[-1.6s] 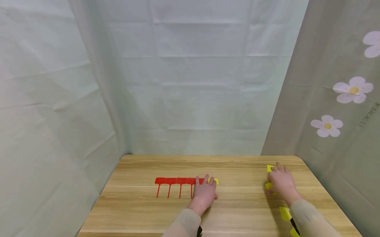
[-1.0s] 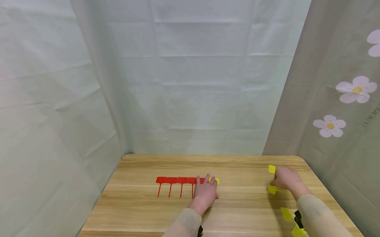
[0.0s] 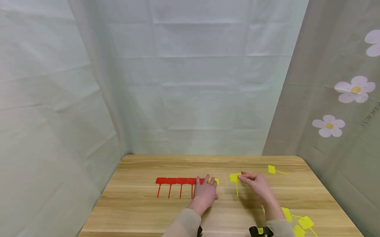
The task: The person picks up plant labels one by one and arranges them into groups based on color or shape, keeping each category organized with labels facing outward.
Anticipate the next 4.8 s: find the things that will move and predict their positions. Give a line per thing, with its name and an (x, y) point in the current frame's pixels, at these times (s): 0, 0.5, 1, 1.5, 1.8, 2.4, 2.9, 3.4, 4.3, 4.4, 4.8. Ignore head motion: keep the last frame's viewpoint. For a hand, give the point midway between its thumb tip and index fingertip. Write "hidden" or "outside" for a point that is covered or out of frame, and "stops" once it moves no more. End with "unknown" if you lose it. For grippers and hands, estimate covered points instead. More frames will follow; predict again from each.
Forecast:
yellow plant label: (235, 178) (230, 175) (228, 178) (226, 179) (224, 180) stops
right hand: (232, 179) (229, 178) (228, 178) (225, 178) (225, 179) (224, 181) (224, 182) (223, 183) (224, 181) (225, 180) (226, 178)

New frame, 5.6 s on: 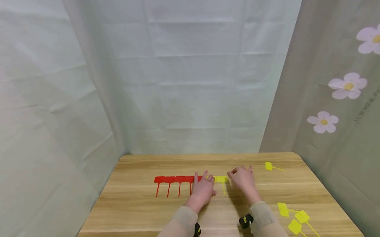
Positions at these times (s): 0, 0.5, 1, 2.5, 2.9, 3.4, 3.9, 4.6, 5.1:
left hand: (209, 187) (209, 186) (210, 187) (219, 185) stops
right hand: (224, 175) (225, 174) (226, 174) (254, 183) (261, 185) (273, 191) (274, 206) (278, 209) (277, 211)

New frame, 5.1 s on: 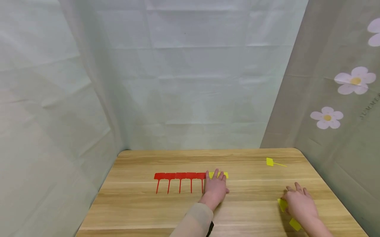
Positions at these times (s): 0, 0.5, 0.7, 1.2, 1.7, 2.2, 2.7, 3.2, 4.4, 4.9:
yellow plant label: (283, 205) (282, 205) (282, 204) (281, 203) (283, 202) (282, 200) (260, 188) (244, 179) (235, 174) (232, 175)
right hand: (279, 208) (279, 208) (280, 208) (277, 205) (280, 203) (277, 195) (258, 185) (244, 179) (234, 173) (234, 174)

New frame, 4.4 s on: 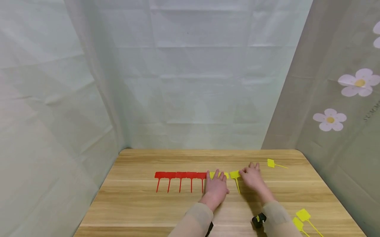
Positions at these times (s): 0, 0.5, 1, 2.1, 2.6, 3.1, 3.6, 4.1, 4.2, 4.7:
right hand: (235, 173) (234, 174) (234, 175) (233, 176) (234, 176) (233, 174) (233, 176) (235, 174) (236, 174) (244, 176)

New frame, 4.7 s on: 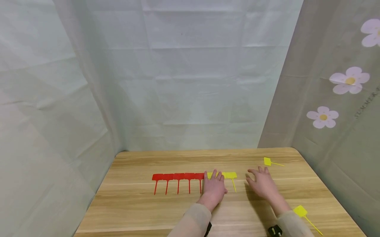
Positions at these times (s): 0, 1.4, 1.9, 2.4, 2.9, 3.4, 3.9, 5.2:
right hand: (242, 175) (294, 208) (293, 213) (294, 212) unknown

